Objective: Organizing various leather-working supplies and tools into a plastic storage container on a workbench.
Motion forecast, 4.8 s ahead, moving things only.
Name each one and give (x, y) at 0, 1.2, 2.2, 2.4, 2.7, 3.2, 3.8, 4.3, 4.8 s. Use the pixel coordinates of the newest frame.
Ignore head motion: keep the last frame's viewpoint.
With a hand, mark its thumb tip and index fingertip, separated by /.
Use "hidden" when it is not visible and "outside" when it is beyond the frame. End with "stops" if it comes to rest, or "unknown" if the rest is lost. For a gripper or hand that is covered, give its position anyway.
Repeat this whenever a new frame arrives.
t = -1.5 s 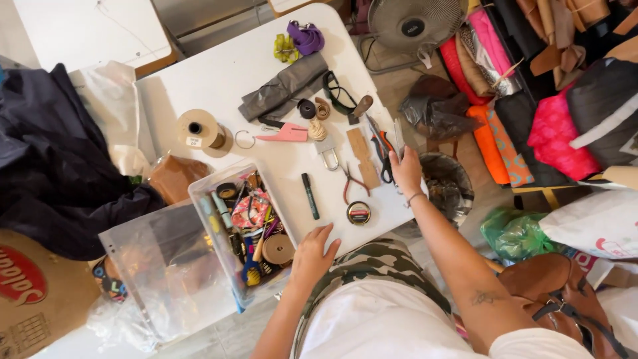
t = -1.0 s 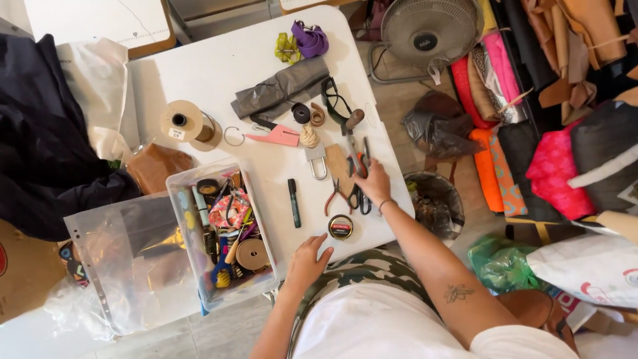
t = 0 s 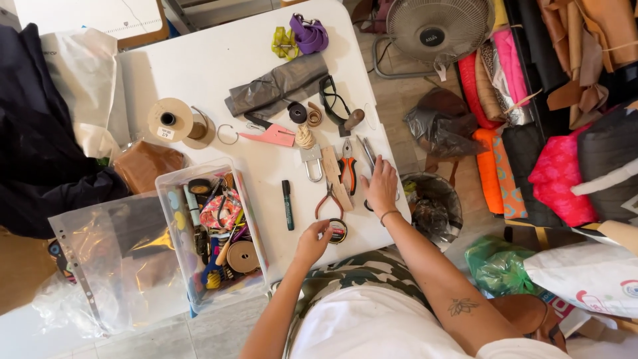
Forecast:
black-handled scissors: (371, 172) (364, 189) (359, 195) stops
red-handled needle-nose pliers: (329, 198) (329, 198) (326, 199) (319, 203) (308, 207) (305, 214) (319, 197) (357, 163) (347, 161)
silver padlock: (312, 161) (286, 147) (284, 157) stops
flat tan strip: (335, 177) (335, 177) (318, 154) (321, 145) (321, 164) (315, 173) (317, 180) stops
dark green marker: (288, 204) (288, 204) (288, 204) (288, 204) (288, 204) (281, 215) (266, 210) stops
left hand: (331, 227)/(329, 221) (290, 171)/(292, 169) (324, 214)/(329, 205) (318, 221)/(321, 211) (306, 228)/(307, 215) (298, 226)/(299, 218) (315, 206)/(314, 199) (292, 229)/(291, 219) (221, 250)/(213, 241)
right hand: (362, 176)/(380, 155) (368, 173)/(374, 167) (311, 148)/(325, 137) (312, 134)/(329, 120) (313, 154)/(321, 130) (316, 199)/(315, 176) (334, 196)/(327, 197) (361, 166)/(362, 165) (354, 167)/(358, 165)

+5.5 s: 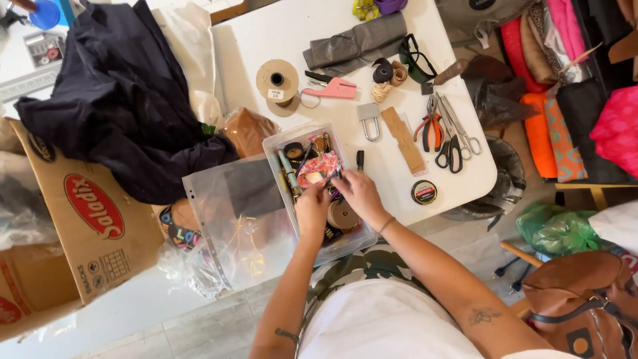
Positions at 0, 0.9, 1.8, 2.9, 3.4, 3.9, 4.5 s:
pink floral ribbon: (318, 169) (316, 173) (331, 226) (331, 244) (330, 253) (337, 272) (329, 263)
small dark-handled pliers: (333, 178) (432, 124) (422, 134) stops
left hand: (326, 190)/(323, 190) (325, 198)/(323, 192) (339, 239)/(337, 233) (336, 255)/(338, 249) (334, 261)/(331, 253) (339, 277)/(334, 257) (333, 268)/(324, 244)
right hand: (333, 181)/(339, 178) (433, 129)/(440, 115) (343, 219)/(337, 197) (332, 258)/(344, 239) (334, 262)/(333, 249) (336, 263)/(338, 264) (326, 274)/(323, 261)

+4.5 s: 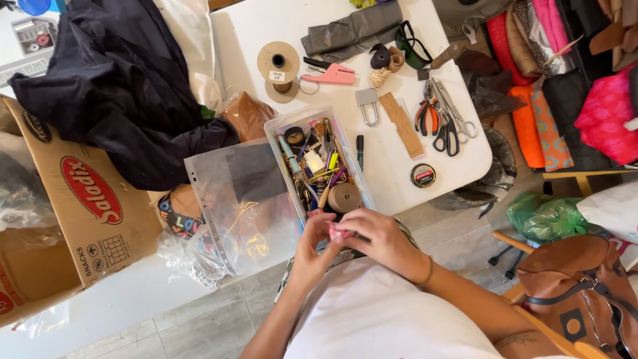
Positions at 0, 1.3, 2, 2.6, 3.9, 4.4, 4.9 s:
pink floral ribbon: (339, 231) (350, 242) (354, 243) (349, 240) (398, 72) (390, 68) (389, 71)
black tape roll: (294, 136) (294, 136) (294, 136) (294, 136) (294, 136) (318, 137) (345, 138)
left hand: (342, 238)/(333, 216) (357, 250)/(349, 228) (358, 254)/(361, 230) (354, 251)/(354, 230) (336, 194)/(325, 187) (296, 140)/(293, 129) (345, 142)/(335, 138)
right hand: (338, 241)/(335, 227) (344, 266)/(340, 232) (353, 265)/(344, 229) (350, 269)/(342, 227) (397, 79)/(407, 81) (381, 72)/(392, 70) (373, 129)/(374, 113)

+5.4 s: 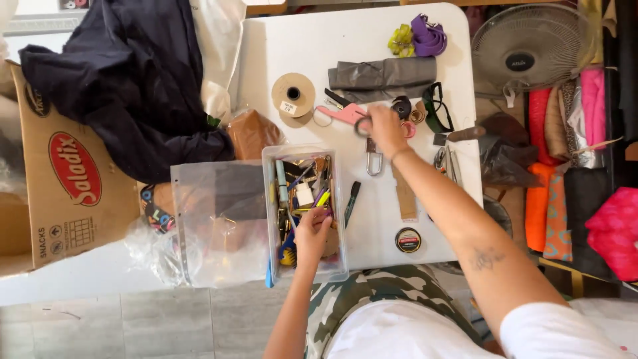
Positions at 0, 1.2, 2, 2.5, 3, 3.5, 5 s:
black tape roll: (365, 127) (373, 114) stops
wide brown tape roll: (328, 242) (347, 185) (362, 92) (343, 230) (325, 276) (307, 274) (337, 229)
left hand: (331, 216)/(323, 206) (316, 225)/(296, 200) (321, 235)/(323, 224) (353, 235)/(344, 211) (331, 284)/(335, 258) (311, 291)/(304, 258) (334, 246)/(326, 237)
right hand: (367, 127)/(369, 121) (336, 192)/(347, 169) (359, 107)/(361, 87) (344, 250)/(355, 222) (323, 298)/(319, 265) (319, 289)/(314, 260) (347, 238)/(358, 213)

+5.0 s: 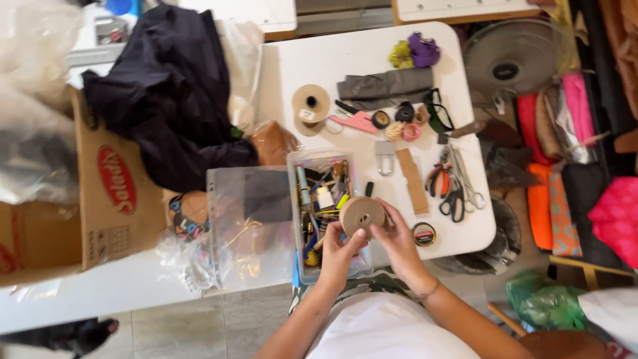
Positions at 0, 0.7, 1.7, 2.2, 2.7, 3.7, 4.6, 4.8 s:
wide brown tape roll: (362, 216) (367, 99) stops
purple pen and yellow highlighter: (342, 200) (342, 200) hidden hidden (346, 203) (383, 196) (381, 206) (381, 206)
blue ballpoint pen: hidden hidden hidden hidden hidden hidden (394, 214) (388, 262)
left hand: (361, 231)/(351, 226) (350, 249)/(336, 242) (303, 265)/(298, 257) (305, 264)/(301, 255) (317, 243)/(325, 239) (319, 260)/(308, 251) (325, 239)/(332, 231) (345, 240)/(358, 236)
right hand: (373, 221)/(379, 200) (372, 92)/(382, 91) (332, 189)/(332, 194) (334, 203)/(333, 207) (342, 216)/(343, 207) (374, 203)/(381, 196) (403, 214)/(403, 212) (399, 265)/(399, 261)

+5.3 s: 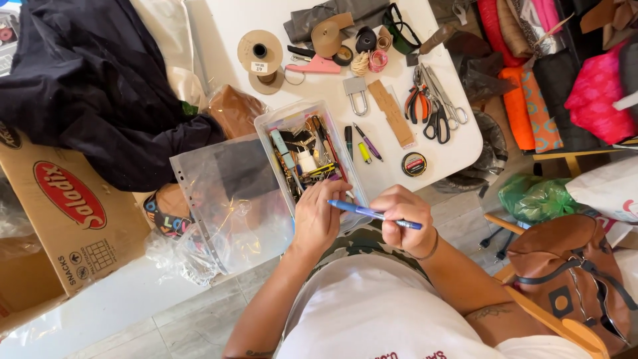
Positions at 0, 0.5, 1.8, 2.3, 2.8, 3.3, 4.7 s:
blue ballpoint pen: (374, 213) (383, 196) hidden hidden hidden hidden hidden
yellow utility knife: (320, 171) (320, 171) (324, 169) (346, 150) (369, 145) stops
left hand: (334, 193)/(350, 188) (336, 195)/(349, 193) (325, 219)/(322, 213) (322, 218)/(321, 211) (327, 195)/(319, 181) (300, 182)/(305, 173) (283, 180)/(289, 178)
right hand: (386, 226)/(385, 218) (400, 198)/(394, 196) (330, 185)/(318, 176) (354, 165)/(355, 160) (371, 158)/(370, 151) (330, 180)/(324, 179) (336, 202)/(338, 200)

